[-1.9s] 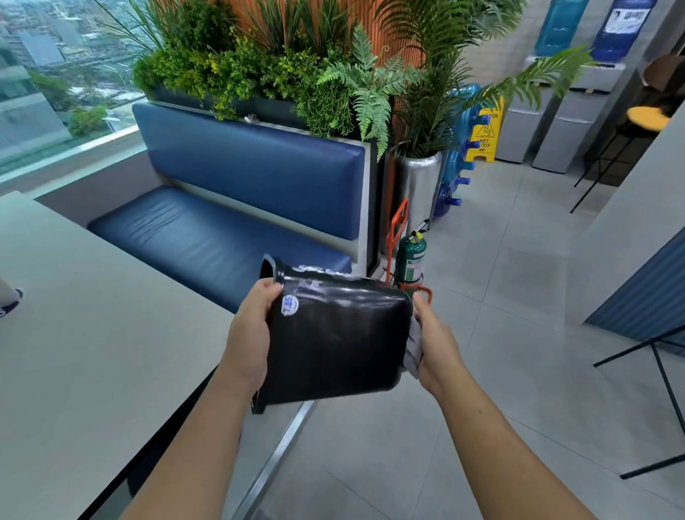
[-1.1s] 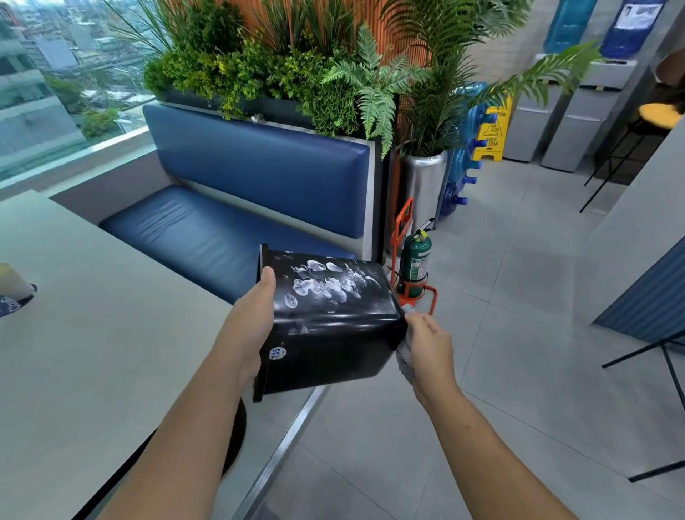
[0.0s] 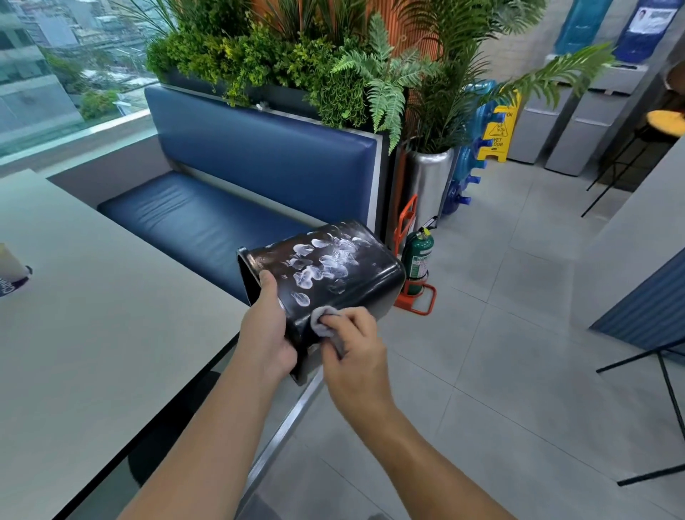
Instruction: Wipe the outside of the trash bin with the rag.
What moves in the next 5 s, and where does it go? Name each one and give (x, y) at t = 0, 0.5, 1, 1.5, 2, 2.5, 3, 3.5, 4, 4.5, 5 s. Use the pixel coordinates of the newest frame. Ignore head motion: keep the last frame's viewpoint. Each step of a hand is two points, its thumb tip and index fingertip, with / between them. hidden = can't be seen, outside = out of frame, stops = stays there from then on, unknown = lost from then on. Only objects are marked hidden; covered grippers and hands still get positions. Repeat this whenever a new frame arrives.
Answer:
black plastic trash bin: (321, 289) (308, 288) (304, 292) (298, 291) (312, 289) (313, 296) (308, 304) (298, 315) (301, 313) (305, 305) (306, 302)
gray rag: (325, 324) (364, 288) (349, 295) (313, 318) (286, 322) (288, 320) (285, 308) (305, 252) (329, 249) (351, 243) (372, 249)
left hand: (269, 267)/(304, 277) (254, 277)/(285, 283) (253, 275)/(285, 288) (251, 288)/(274, 286) (259, 282)/(282, 290) (258, 291)/(279, 305) (259, 296)/(275, 309) (262, 312)/(271, 322) (260, 307)/(269, 317) (257, 299)/(266, 307) (255, 293)/(265, 299)
right hand: (330, 337)/(318, 318) (358, 295)/(357, 280) (350, 308)/(345, 293) (321, 332)/(307, 314) (303, 331)/(282, 319) (309, 329)/(289, 320) (303, 318)/(285, 308) (318, 266)/(297, 260) (333, 257)/(320, 255) (356, 250)/(341, 248) (382, 263)/(371, 251)

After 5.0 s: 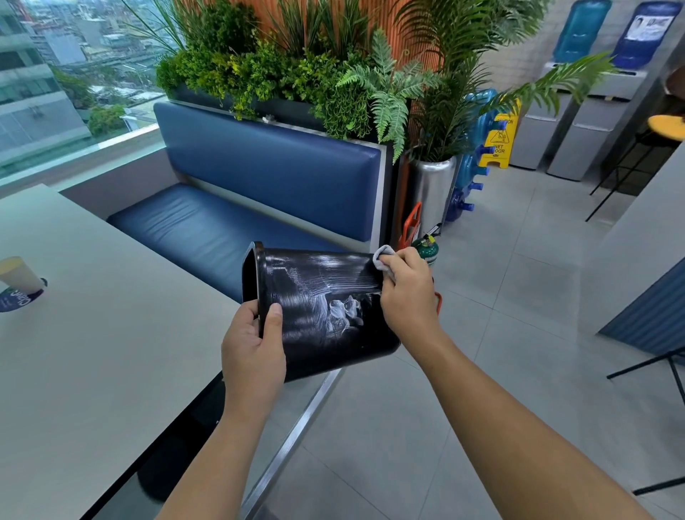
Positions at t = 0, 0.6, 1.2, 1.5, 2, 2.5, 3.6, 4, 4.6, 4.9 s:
black plastic trash bin: (321, 311) (307, 300) (313, 301) (306, 294) (310, 297) (310, 299) (309, 289) (308, 295) (307, 302) (327, 304)
gray rag: (383, 258) (378, 308) (377, 257) (349, 310) (351, 305) (324, 325) (366, 293) (342, 308) (370, 295) (343, 263)
left hand: (272, 303)/(282, 309) (250, 294)/(259, 301) (255, 291)/(264, 299) (252, 282)/(260, 288) (256, 284)/(269, 298) (261, 288)/(280, 304) (254, 279)/(275, 292) (255, 283)/(274, 299) (266, 292)/(274, 323) (285, 295)/(301, 314)
right hand: (393, 272)/(382, 260) (390, 323)/(378, 310) (385, 271)/(374, 257) (359, 326)/(348, 310) (354, 319)/(345, 304) (332, 340)/(320, 324) (367, 306)/(361, 294) (347, 319)/(337, 305) (363, 304)/(360, 296) (347, 279)/(340, 264)

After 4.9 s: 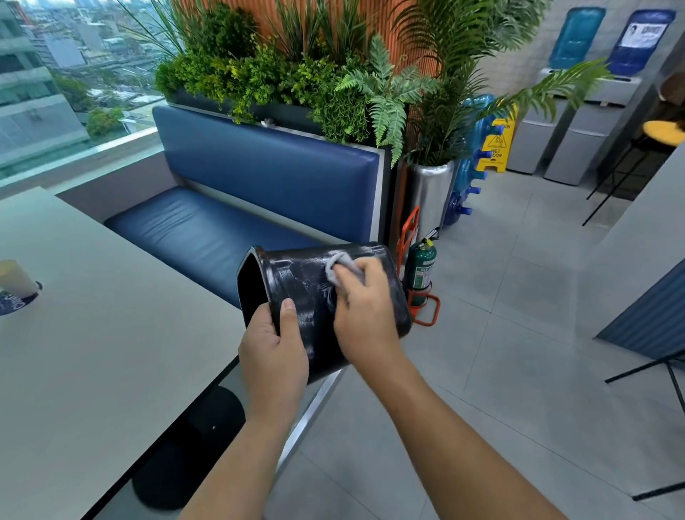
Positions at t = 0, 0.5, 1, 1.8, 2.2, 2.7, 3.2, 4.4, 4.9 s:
black plastic trash bin: (324, 309) (327, 312) (323, 316) (331, 318) (338, 318) (339, 314) (324, 294) (321, 288) (320, 288)
gray rag: (341, 267) (342, 262) (332, 260) (295, 345) (298, 272) (286, 240) (275, 328) (343, 279) (334, 272)
left hand: (282, 300)/(298, 319) (285, 300)/(295, 323) (280, 298)/(289, 323) (254, 284)/(261, 322) (260, 278)/(274, 312) (253, 278)/(273, 315) (273, 267)/(284, 284) (249, 260)/(276, 270) (249, 260)/(275, 277)
right hand: (345, 283)/(337, 268) (343, 276)/(335, 263) (345, 279)/(328, 264) (321, 350)/(293, 340) (321, 287)/(297, 271) (301, 252)/(286, 243) (299, 329)/(275, 323) (348, 296)/(339, 278) (338, 284)/(332, 270)

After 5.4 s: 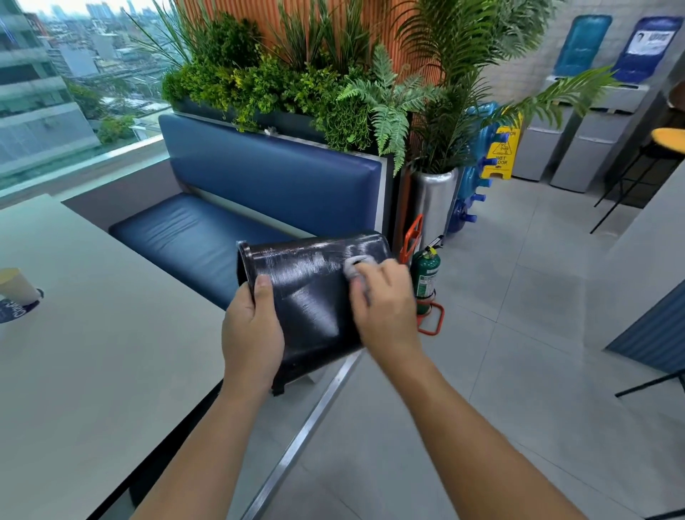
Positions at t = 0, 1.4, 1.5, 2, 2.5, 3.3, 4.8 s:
black plastic trash bin: (321, 306) (319, 327) (324, 335) (320, 344) (299, 344) (291, 367) (321, 361)
gray rag: (359, 268) (377, 273) (356, 283) (303, 271) (382, 273) (379, 355) (396, 338)
left hand: (255, 275)/(277, 291) (269, 297)/(268, 328) (281, 302)/(277, 334) (294, 326)/(289, 342) (253, 324)/(252, 344) (285, 311)/(292, 311) (309, 331)/(317, 323)
right hand: (361, 274)/(361, 269) (375, 275)/(375, 279) (353, 283)/(351, 286) (306, 275)/(299, 272) (388, 277)/(385, 278) (376, 338)/(377, 334) (404, 318)/(402, 313)

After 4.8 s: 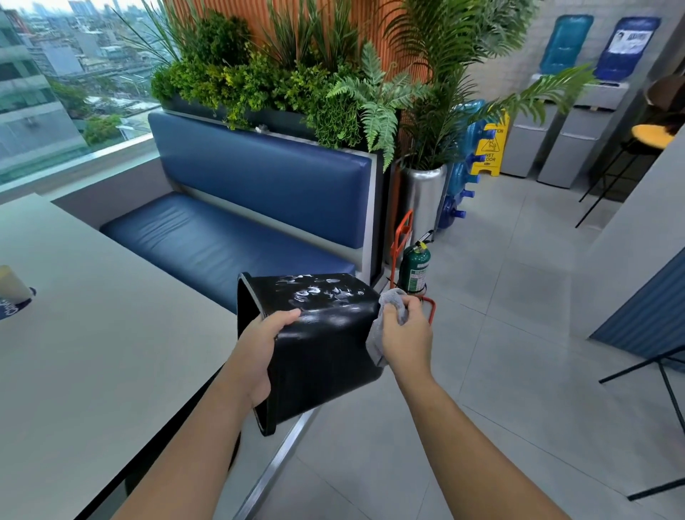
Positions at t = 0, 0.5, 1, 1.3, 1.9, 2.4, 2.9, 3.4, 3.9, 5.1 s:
black plastic trash bin: (315, 343) (322, 331) (316, 325) (319, 292) (298, 318) (287, 310) (307, 316) (308, 319) (305, 315) (312, 313)
gray rag: (385, 322) (387, 305) (396, 293) (398, 325) (393, 318) (353, 298) (359, 259) (361, 250) (383, 264) (366, 268)
left hand: (302, 314)/(310, 307) (280, 284)/(311, 296) (275, 281)/(310, 290) (292, 312)/(297, 302) (221, 305)/(238, 333) (210, 303)/(229, 322) (233, 307)/(247, 327) (231, 311)/(250, 327) (223, 307)/(244, 318) (232, 301)/(267, 322)
right hand: (392, 303)/(390, 298) (387, 312)/(385, 312) (397, 299)/(394, 302) (407, 305)/(404, 304) (389, 296)/(387, 297) (351, 300)/(346, 298) (353, 261)/(350, 260) (359, 250)/(353, 245) (380, 258)/(374, 252) (361, 271)/(358, 262)

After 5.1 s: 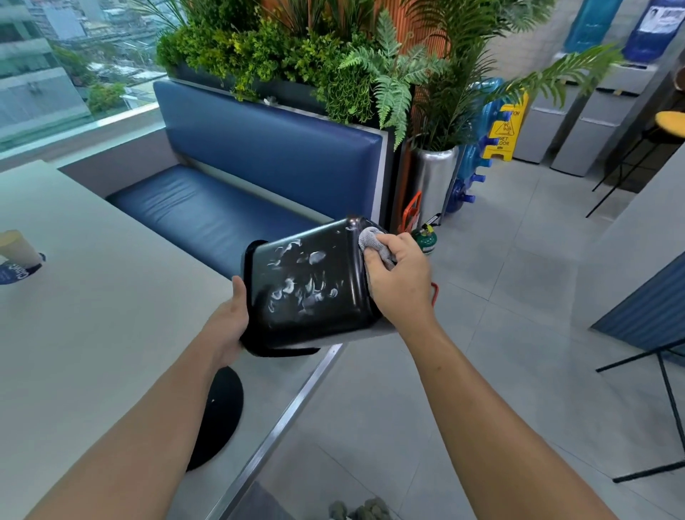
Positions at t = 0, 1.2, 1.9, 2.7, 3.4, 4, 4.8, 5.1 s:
black plastic trash bin: (318, 287) (314, 297) (320, 307) (318, 296) (326, 300) (312, 281) (308, 282) (305, 281)
gray rag: (375, 244) (353, 267) (370, 249) (351, 265) (403, 306) (364, 295) (335, 305) (308, 318)
left hand: (239, 273)/(273, 296) (249, 294)/(267, 307) (245, 294)/(262, 313) (244, 289)/(264, 312) (275, 287)/(293, 299) (259, 270)/(286, 293) (264, 281)/(288, 316) (264, 283)/(291, 319)
right hand: (370, 247)/(366, 238) (352, 272)/(346, 268) (367, 242)/(362, 238) (352, 269)/(352, 277) (400, 300)/(404, 284) (360, 295)/(357, 289) (332, 303)/(331, 300) (306, 320)/(301, 314)

